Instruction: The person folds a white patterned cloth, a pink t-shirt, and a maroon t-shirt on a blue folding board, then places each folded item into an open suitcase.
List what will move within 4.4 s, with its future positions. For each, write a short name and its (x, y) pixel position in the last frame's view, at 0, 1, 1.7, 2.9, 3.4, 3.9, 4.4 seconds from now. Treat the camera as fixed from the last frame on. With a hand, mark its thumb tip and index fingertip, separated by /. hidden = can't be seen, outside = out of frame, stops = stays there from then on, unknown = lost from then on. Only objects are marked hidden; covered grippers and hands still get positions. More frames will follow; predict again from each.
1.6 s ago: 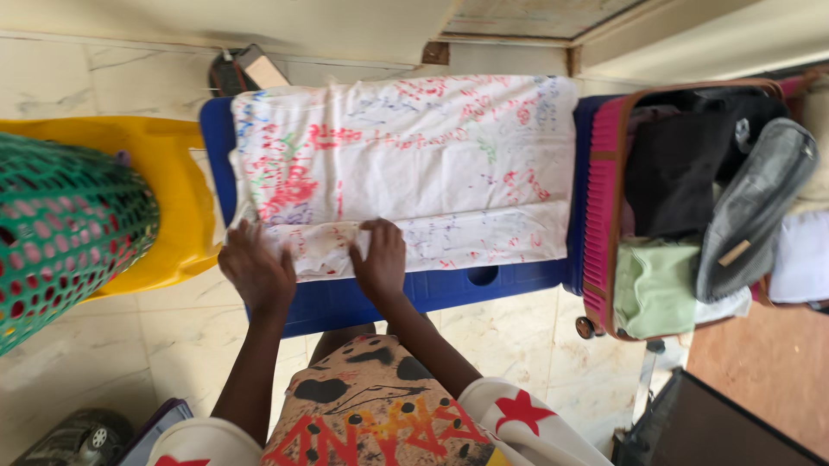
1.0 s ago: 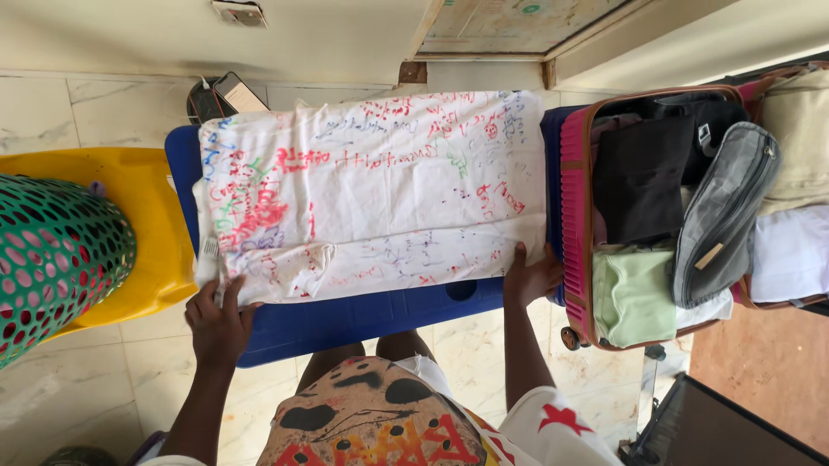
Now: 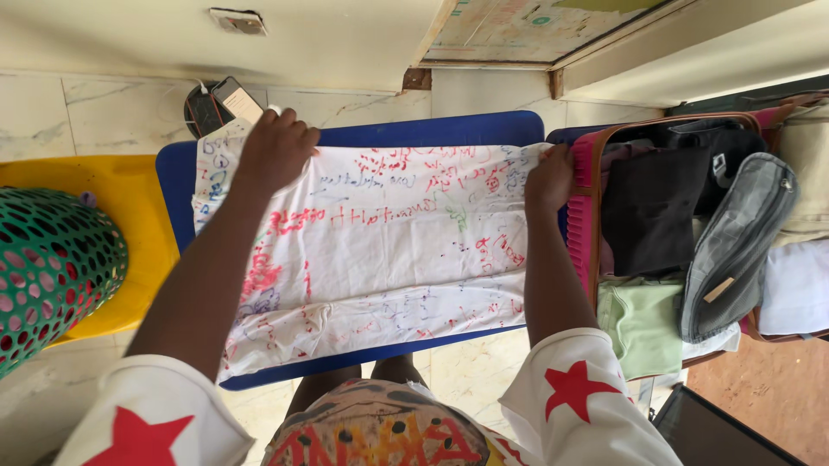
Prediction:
white cloth with red and blue writing: (373, 252) (376, 285) (376, 292) (368, 294) (374, 293) (370, 296) (381, 292)
left hand: (317, 154)/(308, 140) (289, 278)/(307, 265) (313, 258)/(312, 234) (211, 332)/(203, 322) (207, 261)/(200, 261) (190, 248)/(174, 248) (200, 239)/(176, 239)
right hand: (542, 155)/(549, 155) (547, 244)/(540, 244) (490, 228)/(522, 204) (305, 302)/(300, 298) (309, 266)/(310, 248) (342, 261)/(371, 217) (523, 236)/(561, 217)

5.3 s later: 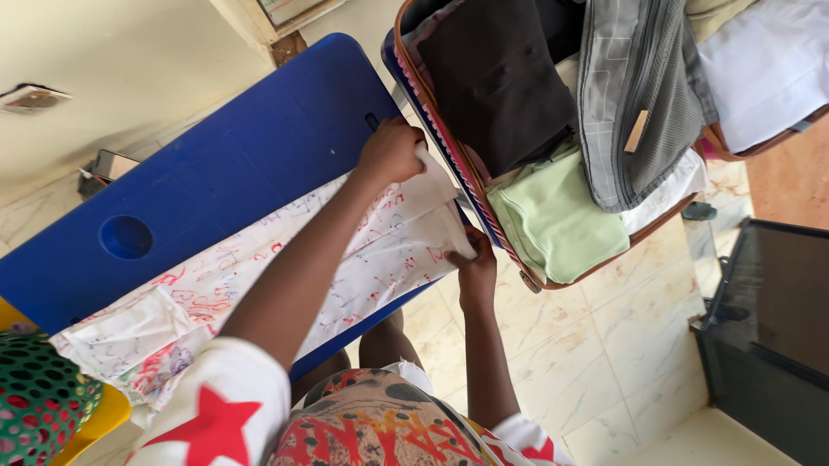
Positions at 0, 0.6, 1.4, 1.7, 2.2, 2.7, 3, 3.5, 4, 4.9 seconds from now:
white cloth with red and blue writing: (266, 278) (246, 310) (260, 302) (276, 295) (264, 304) (268, 295) (286, 269) (269, 287) (278, 297) (254, 312)
left hand: (417, 164)/(421, 150) (289, 227)/(308, 214) (348, 192)/(353, 180) (319, 193)/(327, 188) (311, 244)/(308, 202) (304, 191)/(307, 176) (281, 181)/(286, 146) (181, 294)/(183, 270) (281, 327)/(279, 289) (231, 337)/(242, 322)
right hand: (446, 256)/(462, 231) (333, 320)/(347, 283) (400, 278)/(413, 272) (415, 302)/(424, 292) (305, 323)/(325, 278) (382, 277)/(394, 267) (391, 286)/(403, 280) (273, 377)/(278, 358) (335, 367)/(315, 323) (280, 290)/(268, 275)

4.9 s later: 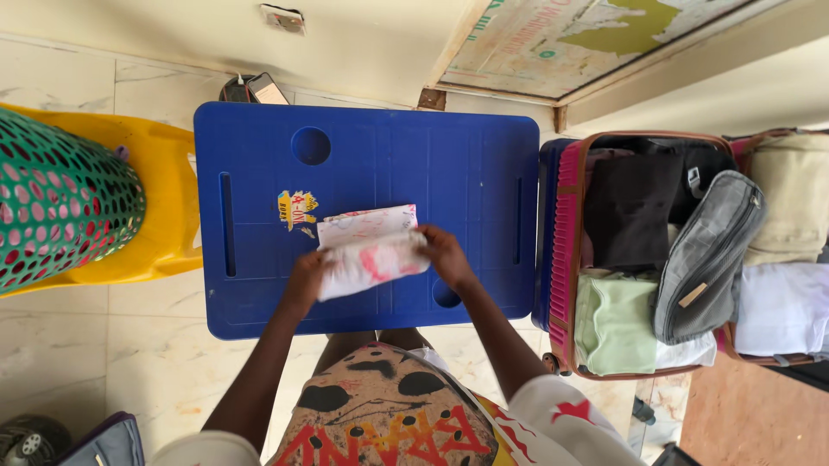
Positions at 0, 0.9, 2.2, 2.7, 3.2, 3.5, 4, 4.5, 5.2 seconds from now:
white cloth with red and blue writing: (370, 252) (372, 243) (665, 373) (753, 370) (824, 347) outside outside outside outside
left hand: (336, 262)/(342, 256) (352, 240)/(332, 239) (656, 348)/(644, 350) (742, 360)/(727, 344) (824, 331)/(795, 319) outside outside outside outside
right hand: (413, 246)/(406, 231) (396, 241)/(415, 238) (697, 394)/(692, 364) (811, 380)/(795, 352) outside outside outside outside outside

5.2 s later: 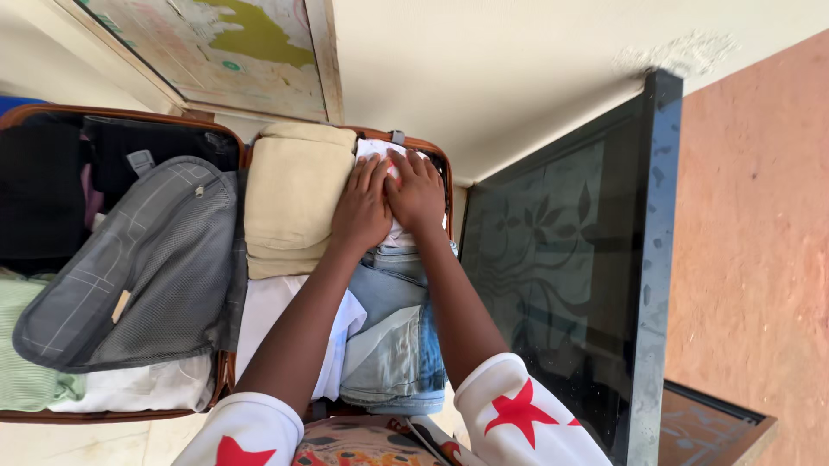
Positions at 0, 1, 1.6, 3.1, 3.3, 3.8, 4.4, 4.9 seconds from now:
left hand: (387, 193)/(384, 161) (118, 349)/(101, 320) outside outside outside outside outside outside
right hand: (389, 177)/(393, 151) (142, 337)/(149, 294) outside outside outside outside outside outside

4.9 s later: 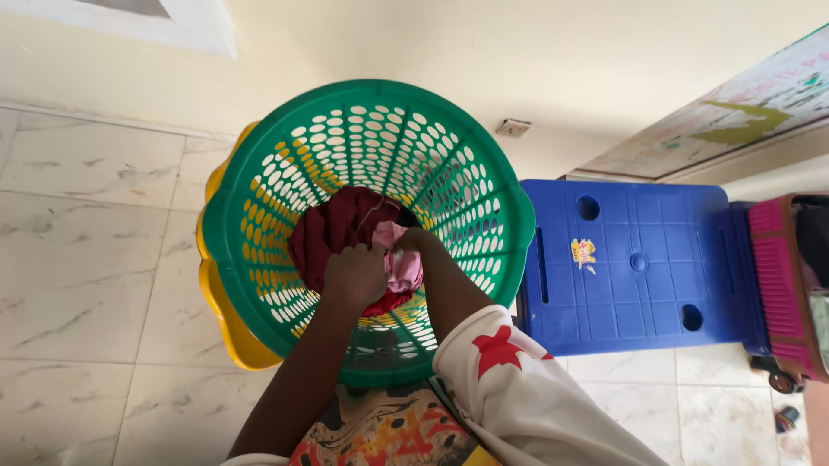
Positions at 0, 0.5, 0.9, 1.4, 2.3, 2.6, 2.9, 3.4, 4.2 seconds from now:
pink t-shirt: (398, 256) (384, 219) (507, 270) (632, 276) (689, 313) (704, 314) (712, 302) (684, 300) (689, 300)
left hand: (381, 270)/(375, 248) (390, 253)/(369, 218) (556, 302)/(537, 287) (601, 278)/(590, 268) (776, 324)/(779, 318) (728, 305)/(706, 290) (666, 303)/(653, 293) (713, 283)/(697, 267) (711, 301)/(710, 287)
right hand: (386, 249)/(394, 241) (408, 223)/(403, 217) (534, 306)/(535, 256) (738, 281)/(754, 277) (710, 292)/(701, 302) (779, 290)/(783, 297) (820, 270)/(827, 296) (765, 277)/(777, 257) (736, 288)/(710, 279)

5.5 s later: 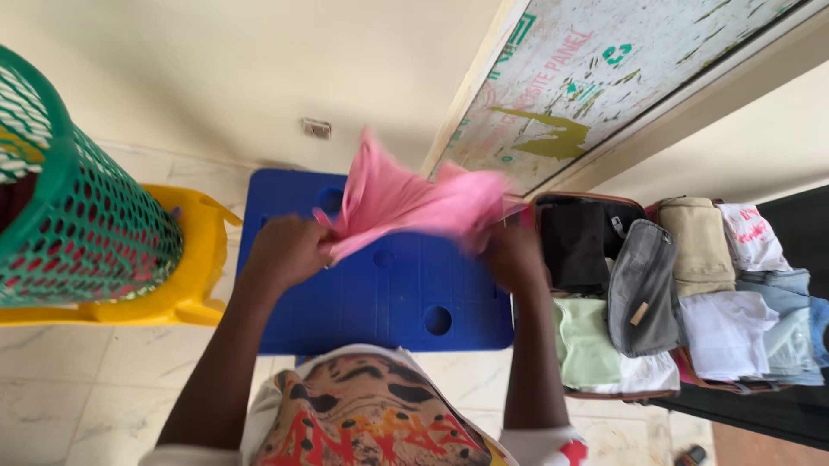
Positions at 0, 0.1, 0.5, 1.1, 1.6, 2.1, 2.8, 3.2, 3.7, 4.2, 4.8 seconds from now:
pink t-shirt: (414, 201) (396, 225) (424, 286) (381, 251) (378, 252) (387, 219) (384, 254) (386, 260) (384, 248) (381, 237) (380, 236)
left hand: (338, 250)/(334, 240) (327, 276)/(317, 264) (348, 248)/(340, 243) (310, 301)/(308, 303) (296, 309)/(302, 316) (291, 222)/(297, 224) (346, 328)/(340, 301) (336, 330)/(339, 319) (331, 266)/(331, 258) (338, 199)/(337, 196) (343, 200)/(339, 187)
right hand: (489, 248)/(492, 243) (479, 283)/(481, 272) (498, 199)/(501, 183) (419, 310)/(441, 302) (429, 299)/(432, 298) (483, 218)/(480, 226) (442, 310)/(448, 292) (448, 319)/(448, 311) (467, 260)/(467, 261) (445, 223)/(448, 215) (430, 231)/(431, 213)

